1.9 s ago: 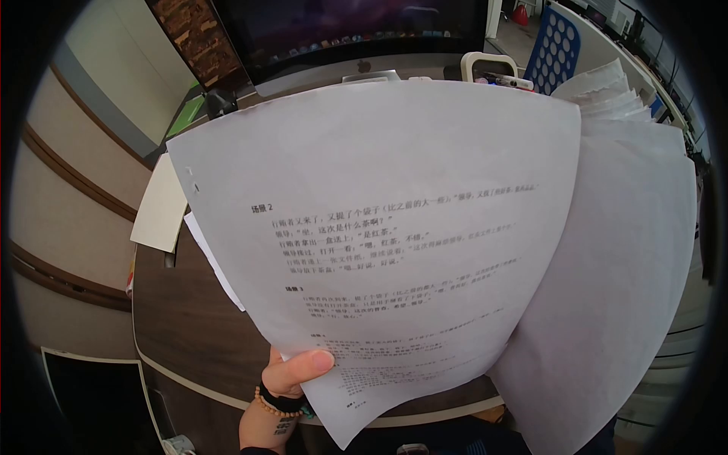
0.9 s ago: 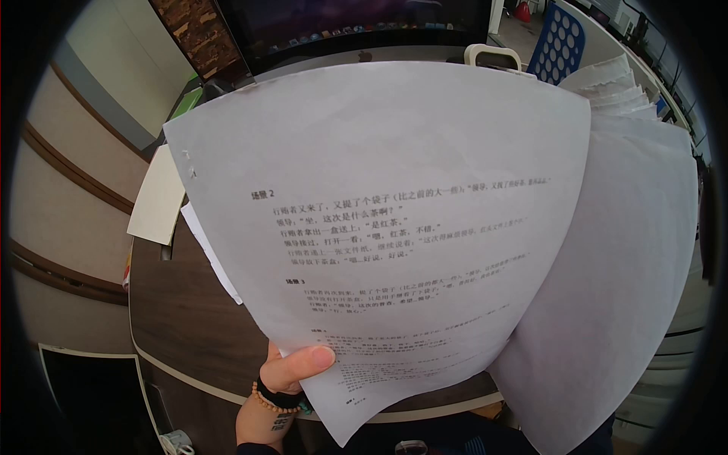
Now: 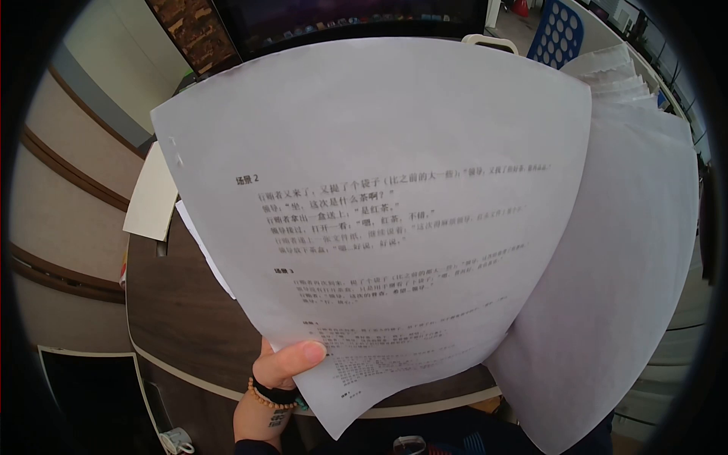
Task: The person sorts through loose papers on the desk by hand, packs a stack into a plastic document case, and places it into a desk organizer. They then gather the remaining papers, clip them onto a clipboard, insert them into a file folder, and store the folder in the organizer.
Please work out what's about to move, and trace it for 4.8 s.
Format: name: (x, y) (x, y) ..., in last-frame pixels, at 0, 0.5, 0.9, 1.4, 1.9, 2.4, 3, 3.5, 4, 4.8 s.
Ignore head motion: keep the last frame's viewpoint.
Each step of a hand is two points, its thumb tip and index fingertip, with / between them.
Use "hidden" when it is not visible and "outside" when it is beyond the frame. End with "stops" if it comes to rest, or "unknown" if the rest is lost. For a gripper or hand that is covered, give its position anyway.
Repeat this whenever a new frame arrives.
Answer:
thick stack of printed papers: (444, 235) (442, 235) (449, 242) (457, 252) (447, 251) stops
left hand: (310, 348)/(312, 266) (312, 352)/(317, 272) (315, 365)/(321, 286) (311, 379)/(321, 297) (334, 371)/(330, 290) (337, 373)/(335, 295) unknown
right hand: (509, 224)/(496, 240) (510, 238)/(498, 251) (525, 253)/(513, 265) (533, 264)/(520, 275) (505, 261)/(494, 273) stops

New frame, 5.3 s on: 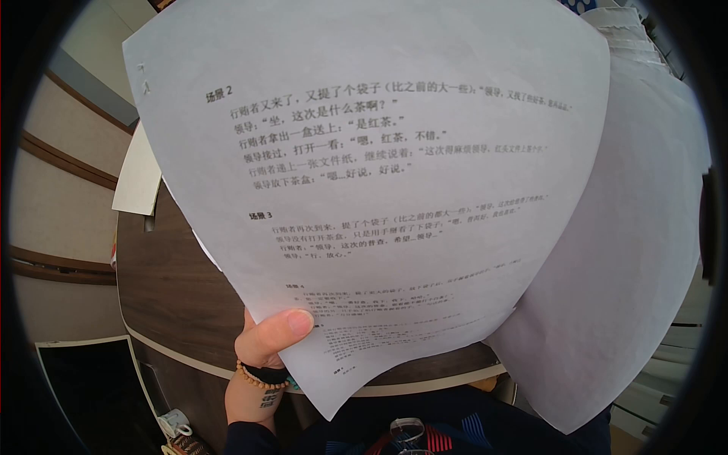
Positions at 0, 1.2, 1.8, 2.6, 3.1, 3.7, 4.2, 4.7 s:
thick stack of printed papers: (435, 196) (433, 190) (431, 190) (428, 185) (427, 197) (408, 200) (395, 188) (410, 190)
right hand: (504, 216)/(491, 228) (498, 211)/(486, 222) (496, 209)/(484, 220) (490, 211)/(479, 222) (496, 223)/(487, 232) (484, 229)/(475, 238) (453, 222)/(445, 233) (460, 223)/(453, 232)

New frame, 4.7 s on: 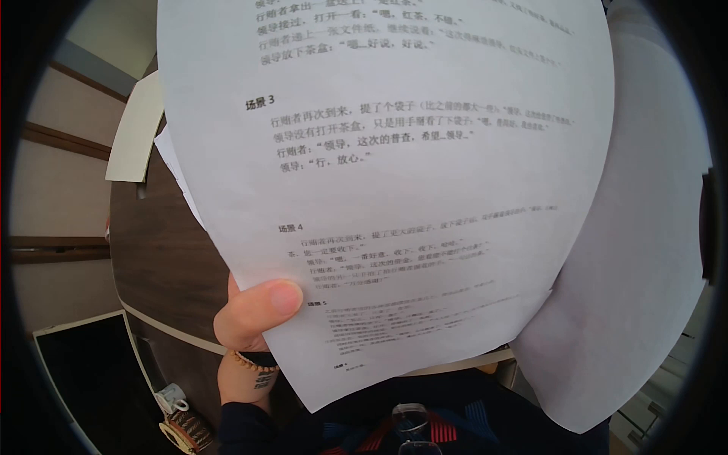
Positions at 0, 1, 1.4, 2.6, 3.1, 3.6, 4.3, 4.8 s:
thick stack of printed papers: (444, 165) (448, 172) (448, 176) (448, 180) (450, 188) (447, 190) (444, 194) (442, 194)
right hand: (496, 210)/(485, 217) (500, 217)/(489, 224) (499, 219)/(488, 226) (496, 221)/(485, 226) (496, 231)/(486, 236) (497, 235)/(486, 241) (499, 240)/(488, 244) (492, 241)/(482, 244)

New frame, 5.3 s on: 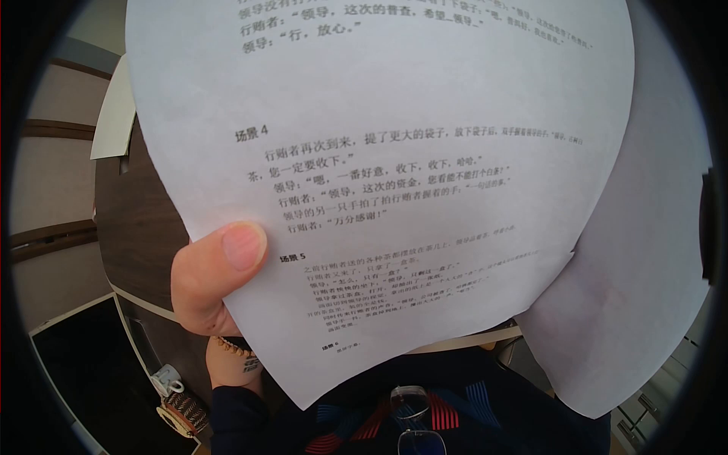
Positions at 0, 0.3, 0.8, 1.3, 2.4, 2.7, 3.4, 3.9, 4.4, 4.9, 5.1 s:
thick stack of printed papers: (435, 139) (433, 139) (432, 140) (436, 142) (448, 149) (445, 149) stops
left hand: (230, 245)/(268, 192) (196, 241)/(257, 166) (188, 214)/(246, 175) (167, 205)/(232, 156) (161, 209)/(238, 139) (175, 206)/(243, 150) (166, 207)/(234, 152) (170, 200)/(240, 150) (178, 198)/(227, 170) (180, 196)/(234, 162) (178, 195)/(236, 160)

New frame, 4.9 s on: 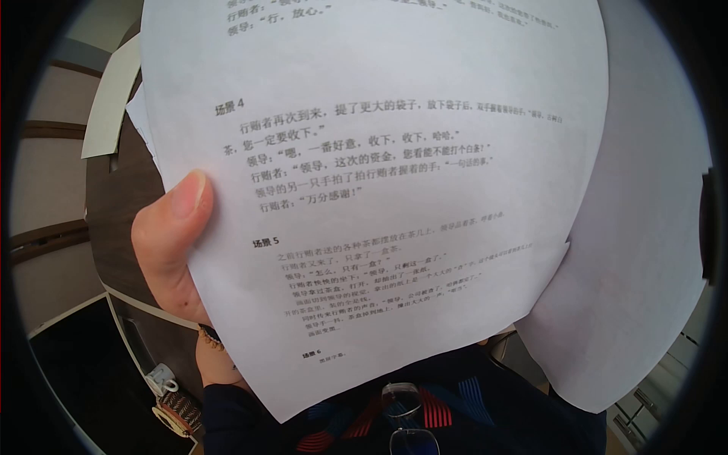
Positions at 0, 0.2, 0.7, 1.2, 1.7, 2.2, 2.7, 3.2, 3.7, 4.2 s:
thick stack of printed papers: (425, 139) (426, 139) (426, 140) (427, 140) (428, 140) (429, 138) (429, 140) (427, 142) (428, 139) (451, 149)
left hand: (164, 192)/(217, 157) (162, 191)/(219, 154) (157, 190)/(224, 147) (163, 188)/(221, 156) (169, 191)/(215, 157) (183, 193)/(214, 164) (191, 203)/(208, 181) (188, 204)/(213, 182) (203, 199)/(213, 174) (241, 167)/(277, 117)

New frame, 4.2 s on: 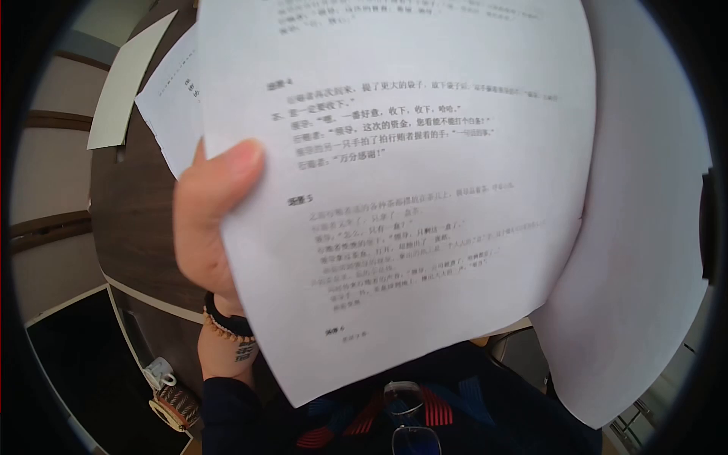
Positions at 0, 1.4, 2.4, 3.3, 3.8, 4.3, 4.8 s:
thick stack of printed papers: (449, 142) (616, 94) (594, 261) (418, 242) (416, 241) (414, 245) (447, 250)
stapled agreement with sketch inside its cover: (174, 105) (174, 105) (297, 267) (209, 266) (231, 262) (223, 285) (316, 268)
left hand: (231, 157)/(271, 108) (242, 209)/(230, 134) (211, 313)/(209, 318) (194, 343)/(163, 323) (204, 345)/(162, 318) (204, 360)/(175, 345) (219, 250)/(189, 199)

